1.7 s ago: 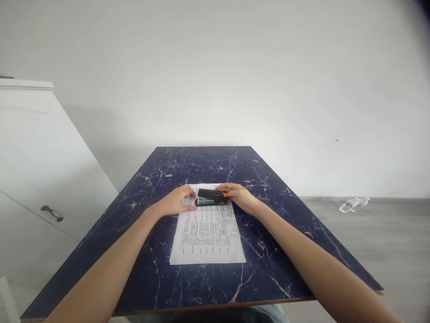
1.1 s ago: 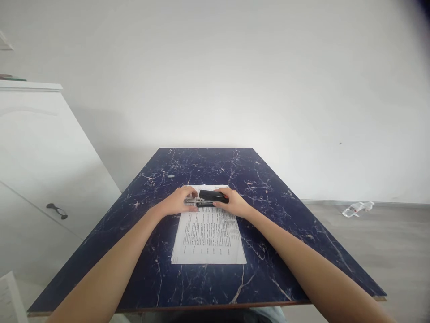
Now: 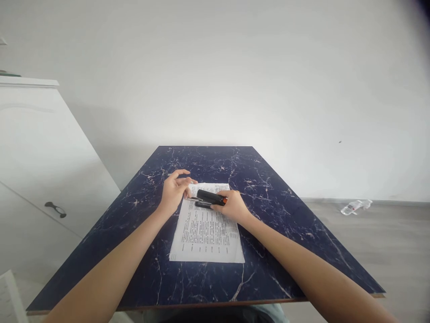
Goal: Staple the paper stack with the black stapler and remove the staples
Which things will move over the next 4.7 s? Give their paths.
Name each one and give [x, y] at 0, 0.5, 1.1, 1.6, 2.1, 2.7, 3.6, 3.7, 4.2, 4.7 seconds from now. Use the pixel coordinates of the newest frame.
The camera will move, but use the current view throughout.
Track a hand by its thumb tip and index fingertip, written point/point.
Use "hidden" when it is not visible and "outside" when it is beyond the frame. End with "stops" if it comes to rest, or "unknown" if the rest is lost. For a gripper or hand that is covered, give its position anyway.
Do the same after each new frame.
small strip of metal staples: [171, 175] [171, 175] hidden hidden [180, 178] [191, 189] hidden hidden hidden hidden
left hand: [192, 177]/[190, 174] [211, 199]/[208, 194] [173, 181]/[172, 175] [172, 182]/[173, 181] [182, 179]/[183, 179] [192, 192]/[195, 188] [193, 201]/[198, 196] stops
right hand: [211, 204]/[214, 201] [211, 201]/[204, 197] [253, 183]/[247, 181] [250, 183]/[246, 179] [240, 183]/[235, 180] [237, 187]/[231, 185] [236, 189]/[230, 188] [235, 188]/[229, 186] [233, 179]/[227, 178] [228, 183]/[224, 186]

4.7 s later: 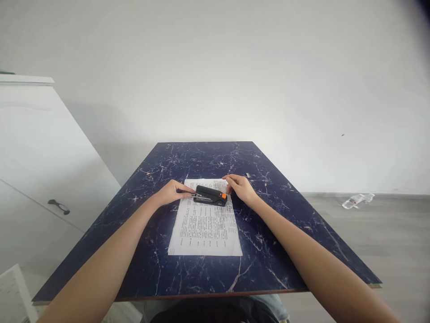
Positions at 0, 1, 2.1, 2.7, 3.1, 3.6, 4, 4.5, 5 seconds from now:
black stapler with orange button: [210, 196] [210, 196] [219, 187] [240, 179] [228, 193] [222, 196] [222, 198] [226, 198] [226, 193]
stack of printed paper: [206, 218] [206, 218] [208, 219] [197, 206] [190, 195] [189, 195] [190, 195] [190, 195] [193, 198]
left hand: [191, 196]/[196, 191] [187, 198]/[196, 192] [194, 187]/[191, 178] [181, 176]/[181, 177] [171, 170]/[170, 170] [173, 170]/[172, 166] [175, 170]/[175, 167] [175, 171]/[175, 167] [177, 175]/[177, 172]
right hand: [226, 178]/[222, 181] [222, 182]/[219, 184] [218, 191]/[216, 183] [239, 182]/[237, 176] [227, 197]/[223, 192] [221, 187]/[217, 182] [226, 175]/[221, 161] [200, 201]/[200, 188] [222, 199]/[228, 199]

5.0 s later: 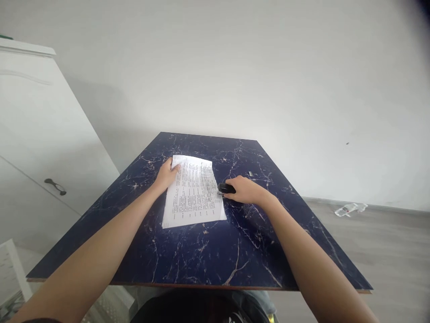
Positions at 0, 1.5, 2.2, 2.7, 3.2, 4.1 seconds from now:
black stapler with orange button: [228, 189] [252, 208] [255, 206] [175, 193] [172, 195] [217, 199]
stack of printed paper: [193, 190] [245, 222] [247, 218] [164, 210] [160, 209] [207, 213]
left hand: [180, 166]/[180, 163] [181, 164]/[180, 169] [173, 160]/[176, 166] [125, 164]/[127, 161] [129, 160]/[132, 161] [198, 206]/[205, 193]
right hand: [224, 195]/[230, 195] [246, 206]/[247, 202] [230, 181]/[234, 170] [159, 175]/[165, 164] [165, 188]/[156, 181] [216, 211]/[222, 200]

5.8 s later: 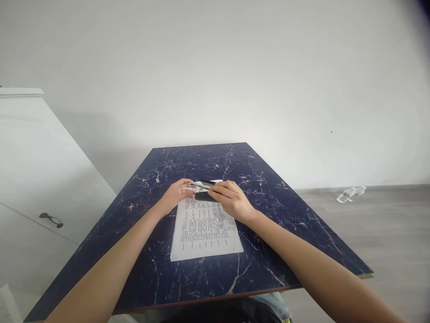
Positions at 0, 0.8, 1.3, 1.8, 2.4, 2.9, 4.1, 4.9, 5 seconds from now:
black stapler with orange button: [208, 190] [209, 199] [207, 201] [211, 200] stops
left hand: [196, 192]/[194, 183] [195, 186]/[191, 180] [197, 192]/[192, 186] [159, 186]/[163, 184] [182, 181]/[181, 178] [187, 187]/[186, 182] [192, 202]/[196, 198] [186, 199]/[188, 194] [188, 199]/[189, 194]
right hand: [218, 195]/[206, 194] [207, 202]/[210, 187] [213, 197]/[206, 192] [252, 173]/[250, 173] [249, 177]/[247, 171] [247, 178]/[245, 173] [245, 181]/[242, 179] [222, 206]/[218, 196] [221, 210]/[218, 201]

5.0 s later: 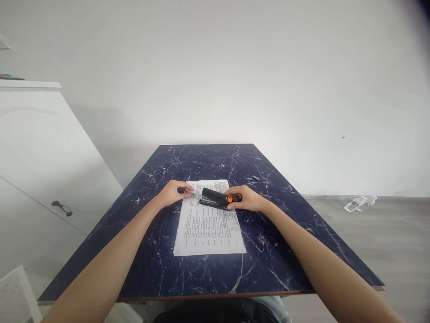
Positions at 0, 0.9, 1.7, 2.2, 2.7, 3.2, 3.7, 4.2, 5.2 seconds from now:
black stapler with orange button: [216, 198] [219, 199] [244, 191] [235, 203] [234, 203] [232, 204] [228, 204] stops
stack of printed paper: [208, 218] [216, 226] [201, 211] [193, 204] [191, 199] [194, 200] [195, 203] stops
left hand: [194, 196]/[195, 192] [207, 203]/[210, 195] [188, 182]/[185, 179] [181, 176]/[177, 175] [177, 173]/[172, 173] [180, 175]/[176, 174] [182, 175]/[178, 174] [183, 175]/[179, 174] [184, 176]/[181, 175]
right hand: [227, 209]/[224, 200] [219, 207]/[215, 195] [241, 194]/[237, 188] [232, 210]/[226, 201] [231, 210]/[225, 201] [227, 211]/[221, 205] [219, 194]/[220, 200] [222, 194]/[216, 197] [215, 198]/[220, 203]

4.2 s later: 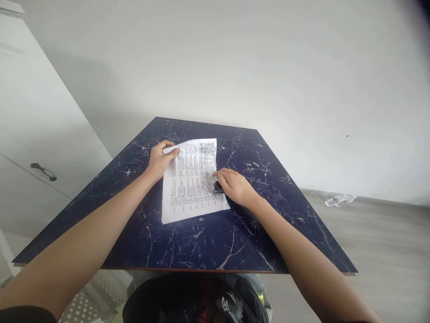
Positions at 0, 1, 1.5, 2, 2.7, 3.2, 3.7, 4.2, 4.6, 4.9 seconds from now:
black stapler with orange button: [222, 187] [225, 188] [235, 182] [193, 177] [248, 189] [253, 193] [208, 183] [164, 181] [174, 184] [198, 193]
stack of printed paper: [192, 181] [192, 183] [188, 188] [189, 192] [247, 205] [249, 205] [204, 196] [161, 196] [173, 195] [196, 202]
left hand: [179, 150]/[175, 149] [180, 152]/[177, 151] [177, 159]/[177, 156] [177, 159]/[175, 152] [173, 154]/[171, 153] [169, 152]/[170, 154] [150, 145]/[154, 147] unknown
right hand: [220, 175]/[212, 178] [212, 179]/[216, 185] [234, 189]/[239, 187] [192, 179]/[195, 181] [243, 193]/[247, 189] [236, 167]/[243, 158] [192, 160]/[200, 151] [150, 154]/[157, 146] [171, 171]/[163, 166] [195, 176]/[184, 169]

